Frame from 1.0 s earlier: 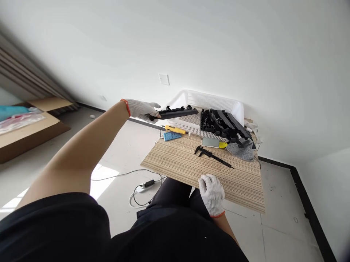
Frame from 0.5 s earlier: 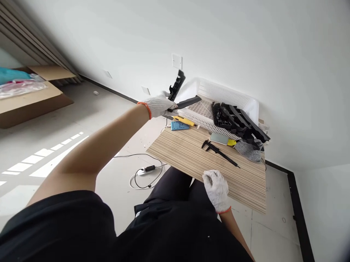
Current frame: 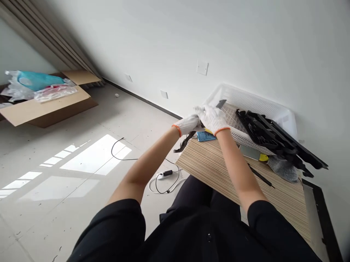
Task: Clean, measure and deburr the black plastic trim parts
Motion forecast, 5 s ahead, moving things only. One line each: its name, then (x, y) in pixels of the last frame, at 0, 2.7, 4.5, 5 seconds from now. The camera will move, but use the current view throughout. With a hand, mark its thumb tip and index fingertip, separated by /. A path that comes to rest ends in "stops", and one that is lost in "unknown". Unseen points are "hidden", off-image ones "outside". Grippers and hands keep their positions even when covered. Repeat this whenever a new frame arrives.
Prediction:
black plastic trim strip: (185, 141) (194, 86) (214, 108) (216, 107)
black plastic trim strip: (217, 108) (227, 105) stops
left hand: (205, 126)/(203, 125) (194, 88)/(176, 97) (209, 118)/(208, 114) (210, 119)/(213, 111)
right hand: (192, 105)/(201, 109) (202, 138)/(205, 131) (206, 120)/(210, 113) (211, 116)/(212, 120)

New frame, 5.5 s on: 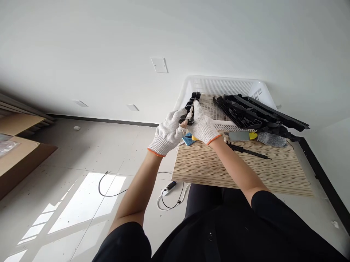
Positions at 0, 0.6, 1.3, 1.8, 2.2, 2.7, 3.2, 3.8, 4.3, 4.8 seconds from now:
black plastic trim strip: (189, 106) (188, 108) (188, 111) (188, 110) (191, 105) (186, 115) (186, 113) (188, 109) (186, 108) (179, 106)
left hand: (187, 121)/(185, 111) (184, 121)/(183, 113) (182, 121)/(182, 116) (179, 125)/(180, 119) (179, 122)/(179, 120) (181, 125)/(177, 117) (175, 127)/(176, 117) (181, 126)/(183, 119) (183, 126)/(183, 120) (171, 127)/(166, 114)
right hand: (185, 120)/(192, 99) (186, 120)/(190, 102) (189, 115)/(184, 110) (190, 115)/(181, 105) (189, 114)/(179, 105) (192, 119)/(185, 104) (189, 116)/(184, 116) (182, 106)/(180, 106) (182, 112)/(180, 107) (180, 108)/(174, 102)

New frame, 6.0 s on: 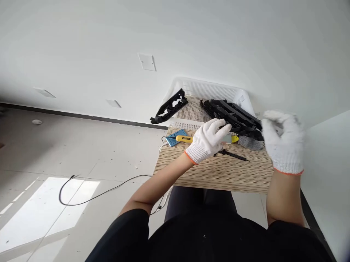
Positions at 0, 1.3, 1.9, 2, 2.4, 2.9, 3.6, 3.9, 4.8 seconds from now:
long black trim part with hooked tip: (241, 119) (215, 144) (225, 172) (215, 160) (215, 166) (207, 164) (213, 164) stops
black caliper: (229, 154) (229, 154) (229, 154) (229, 154) (229, 152) (232, 155) (244, 129) (239, 126) (236, 126)
left hand: (223, 139)/(229, 128) (205, 200)/(217, 210) unknown
right hand: (263, 119)/(261, 111) (230, 166)/(218, 153) (209, 189)/(210, 179) (207, 183)/(209, 181) (230, 157)/(229, 151) (239, 161)/(239, 161) (245, 136)/(257, 130) (242, 135)/(252, 131) (240, 136)/(249, 133)

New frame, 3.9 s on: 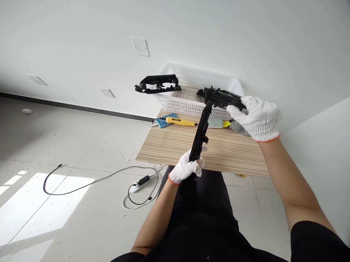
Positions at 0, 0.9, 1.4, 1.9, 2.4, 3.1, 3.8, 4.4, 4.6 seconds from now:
black caliper: (227, 101) (225, 103) (225, 110) (219, 114) (219, 114) (213, 123) (212, 125) (217, 119) (223, 110)
left hand: (203, 162)/(205, 149) (203, 162)/(206, 149) (202, 161)/(205, 147) (203, 159)/(205, 147) (203, 158)/(204, 147) (202, 159)/(202, 143) (202, 158)/(202, 142) (202, 156)/(203, 145) (202, 155)/(201, 144)
right hand: (228, 106)/(241, 106) (228, 110)/(238, 109) (230, 114)/(238, 108) (225, 119)/(229, 112) (222, 119)/(231, 104) (220, 127)/(224, 111) (220, 129)/(222, 111) (225, 123)/(228, 111) (223, 121)/(226, 111)

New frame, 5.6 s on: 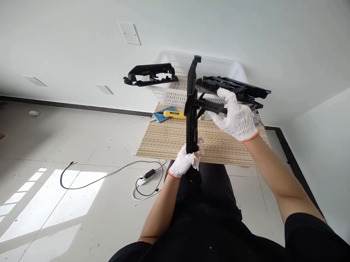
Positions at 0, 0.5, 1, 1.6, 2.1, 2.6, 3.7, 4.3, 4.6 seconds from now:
black caliper: (209, 106) (207, 109) (210, 111) (210, 111) (207, 120) (207, 122) (206, 130) (222, 106) (193, 133)
left hand: (203, 151)/(201, 141) (203, 152)/(202, 140) (201, 152)/(201, 138) (201, 151)/(201, 138) (200, 151)/(199, 135) (200, 151)/(201, 137) (200, 149)/(199, 149) (200, 150)/(200, 144) unknown
right hand: (211, 112)/(218, 92) (217, 114)/(213, 94) (218, 114)/(218, 103) (215, 116)/(219, 99) (217, 124)/(214, 108) (214, 124)/(216, 107) (215, 131)/(214, 113) (217, 119)/(220, 108) (193, 141)/(194, 127)

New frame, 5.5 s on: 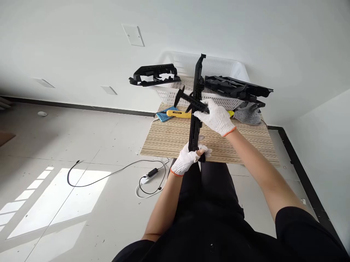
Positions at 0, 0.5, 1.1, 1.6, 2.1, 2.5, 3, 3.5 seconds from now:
black caliper: (196, 103) (210, 117) (209, 120) (210, 120) (211, 124) (209, 130) stops
left hand: (206, 147)/(204, 136) (205, 149)/(201, 132) (206, 149)/(201, 132) (206, 153)/(203, 134) (208, 167)/(205, 146) (209, 169)/(206, 141) (210, 167)/(210, 145) (208, 156)/(208, 141)
right hand: (197, 111)/(201, 104) (213, 122)/(215, 106) (216, 123)/(215, 105) (215, 123)/(217, 106) (215, 125)/(217, 108) (215, 131)/(212, 116) stops

